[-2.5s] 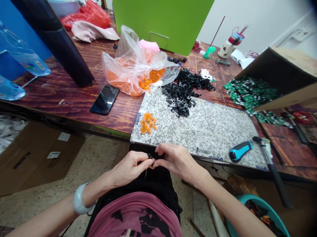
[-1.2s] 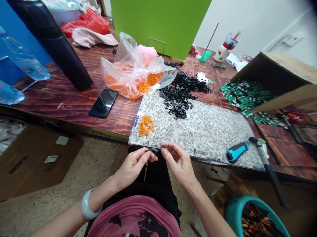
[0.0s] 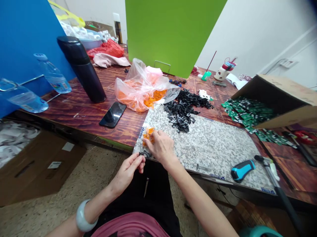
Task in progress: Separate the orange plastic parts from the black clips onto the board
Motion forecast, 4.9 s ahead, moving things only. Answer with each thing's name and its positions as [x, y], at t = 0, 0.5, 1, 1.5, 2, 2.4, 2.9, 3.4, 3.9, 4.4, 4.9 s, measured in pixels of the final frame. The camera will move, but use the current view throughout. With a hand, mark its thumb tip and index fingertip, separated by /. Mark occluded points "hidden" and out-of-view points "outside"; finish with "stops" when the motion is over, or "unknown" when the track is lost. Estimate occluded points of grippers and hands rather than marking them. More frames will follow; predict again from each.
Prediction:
black plastic clip: [143, 155] [146, 155] [150, 157] [156, 159] [153, 158] [154, 157] [154, 160] [153, 161] [154, 161] [155, 165] [154, 167]
curved orange plastic part: hidden hidden hidden [171, 145] [170, 143] [165, 155] [156, 160] [156, 161] [155, 163] [156, 168] [154, 169]
small bunch of orange plastic parts: [149, 136] [157, 136] stops
left hand: [144, 156]/[146, 162] [145, 158]/[147, 163] [149, 160]/[151, 167] [153, 160]/[154, 169] [153, 161]/[155, 166] [154, 160]/[155, 167] [155, 164]/[155, 173] [154, 166]/[155, 175] [152, 166]/[154, 175] [153, 171]/[155, 177] [151, 172]/[151, 180]
right hand: [146, 139]/[151, 139] [169, 140]/[167, 138] [156, 156]/[155, 155] [171, 148]/[171, 150] [172, 144]/[173, 147] [170, 156]/[169, 154] [162, 163]/[159, 161] [162, 164]/[159, 162] [160, 166]/[158, 162] [159, 168]/[156, 166] [157, 170]/[155, 169]

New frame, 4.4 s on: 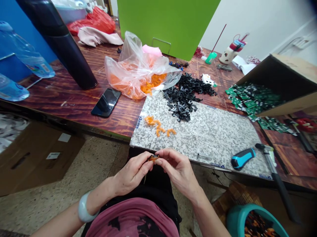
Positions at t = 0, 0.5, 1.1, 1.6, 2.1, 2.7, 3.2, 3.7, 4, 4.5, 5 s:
black plastic clip: [153, 157] [153, 158] [153, 161] [155, 162] [154, 164] [151, 150] [149, 149] [149, 150] [149, 150] [150, 151] [151, 157]
curved orange plastic part: [154, 159] [152, 161] [153, 163] [155, 165] [158, 162] [155, 152] [153, 150] [152, 151] [152, 151] [153, 151] [155, 157]
black-handled mallet: [275, 176] [275, 176] [275, 176] [275, 176] [275, 176] [285, 176] [263, 162] [177, 168] [198, 176] [180, 167] [262, 152]
left hand: [151, 162]/[153, 169] [149, 163]/[150, 172] [149, 166]/[148, 175] [151, 167]/[153, 171] [153, 169]/[155, 175] [150, 154]/[151, 160] [150, 152]/[149, 159] [150, 152]/[149, 160] [149, 152]/[149, 160] [149, 152]/[149, 160] [151, 160]/[153, 164]
right hand: [157, 160]/[155, 157] [156, 162]/[153, 161] [157, 164]/[154, 164] [158, 169]/[157, 163] [161, 167]/[159, 164] [267, 156]/[271, 160] [258, 157]/[252, 161] [176, 167]/[171, 168] [189, 177]/[183, 171] [178, 169]/[172, 167] [253, 147]/[255, 146]

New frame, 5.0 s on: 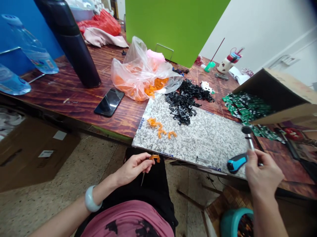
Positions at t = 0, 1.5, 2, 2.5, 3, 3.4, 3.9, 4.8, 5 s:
black plastic clip: [153, 157] [174, 202] hidden hidden hidden hidden hidden hidden hidden
curved orange plastic part: [157, 158] [174, 205] hidden hidden hidden hidden hidden hidden hidden
black-handled mallet: [256, 157] [267, 182] stops
black plastic clip: hidden hidden hidden hidden [183, 120] [176, 146] [163, 159] [174, 144] [173, 155]
left hand: [153, 161]/[154, 165] [168, 204]/[169, 207] [163, 194]/[164, 188] [162, 190]/[165, 186] [156, 187]/[159, 185] [168, 163]/[173, 156] [161, 158]/[165, 156] [174, 142]/[176, 146] [173, 153]/[175, 154]
right hand: [247, 152]/[249, 151] [177, 210]/[175, 208] [261, 236]/[254, 230] [220, 177]/[217, 171] [186, 122]/[186, 122] [176, 150]/[176, 150] [205, 134]/[202, 134] stops

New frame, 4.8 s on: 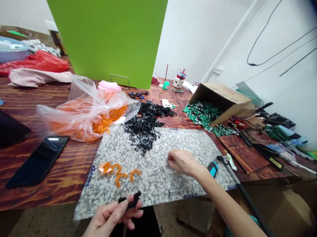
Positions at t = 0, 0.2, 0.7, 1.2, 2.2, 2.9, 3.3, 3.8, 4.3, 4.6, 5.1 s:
black plastic clip: [131, 201] [132, 218] [123, 216] [129, 214] [124, 222] [120, 224] [119, 235] outside outside outside outside
left hand: [126, 202]/[137, 199] [128, 220]/[137, 211] [117, 222]/[127, 210] [127, 222]/[138, 211] [121, 229]/[132, 225] [118, 229]/[128, 226] outside outside outside outside outside
right hand: [172, 160]/[170, 162] [173, 160]/[172, 162] [179, 143]/[179, 142] [140, 221]/[138, 219] outside outside outside outside outside outside/[125, 234] outside/[120, 236]

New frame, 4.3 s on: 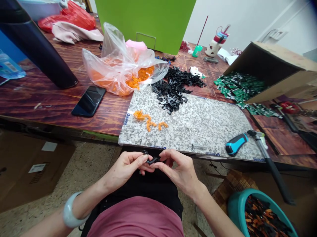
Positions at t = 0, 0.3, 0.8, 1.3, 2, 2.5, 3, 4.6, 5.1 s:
black plastic clip: [152, 159] [150, 158] [149, 158] [149, 153] [153, 148] [152, 149] [149, 154] hidden hidden
left hand: [149, 156]/[153, 163] [149, 157]/[154, 161] [148, 157]/[154, 160] [148, 153]/[154, 156] [149, 150]/[156, 153] [148, 151]/[154, 158] [151, 157]/[151, 169] unknown
right hand: [155, 165]/[159, 161] [155, 164]/[155, 157] [155, 161]/[152, 157] [155, 158]/[151, 149] [153, 159]/[147, 160] [152, 158]/[149, 162] [154, 159]/[158, 162] unknown

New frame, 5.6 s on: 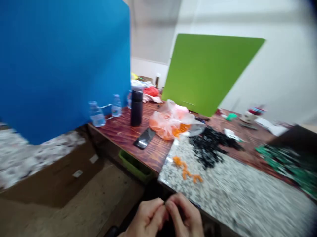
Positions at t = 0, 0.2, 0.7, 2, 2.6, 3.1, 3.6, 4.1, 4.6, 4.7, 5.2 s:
black plastic clip: hidden [169, 191] [172, 189] [177, 188] [176, 190] [175, 188] [177, 190] [176, 192] [179, 199] [180, 201] [184, 204]
curved orange plastic part: [185, 174] [185, 174] [185, 174] [188, 174] [186, 184] [180, 194] [176, 194] [175, 197] [176, 206] [176, 207] [179, 209]
left hand: [171, 207]/[167, 227] [170, 193]/[167, 209] [171, 188]/[170, 201] [176, 190]/[178, 201] [175, 189]/[175, 200] [174, 190]/[177, 202] [177, 197]/[179, 207] [176, 198]/[178, 209] [176, 204]/[178, 216] [176, 206]/[178, 217] [178, 207]/[182, 216]

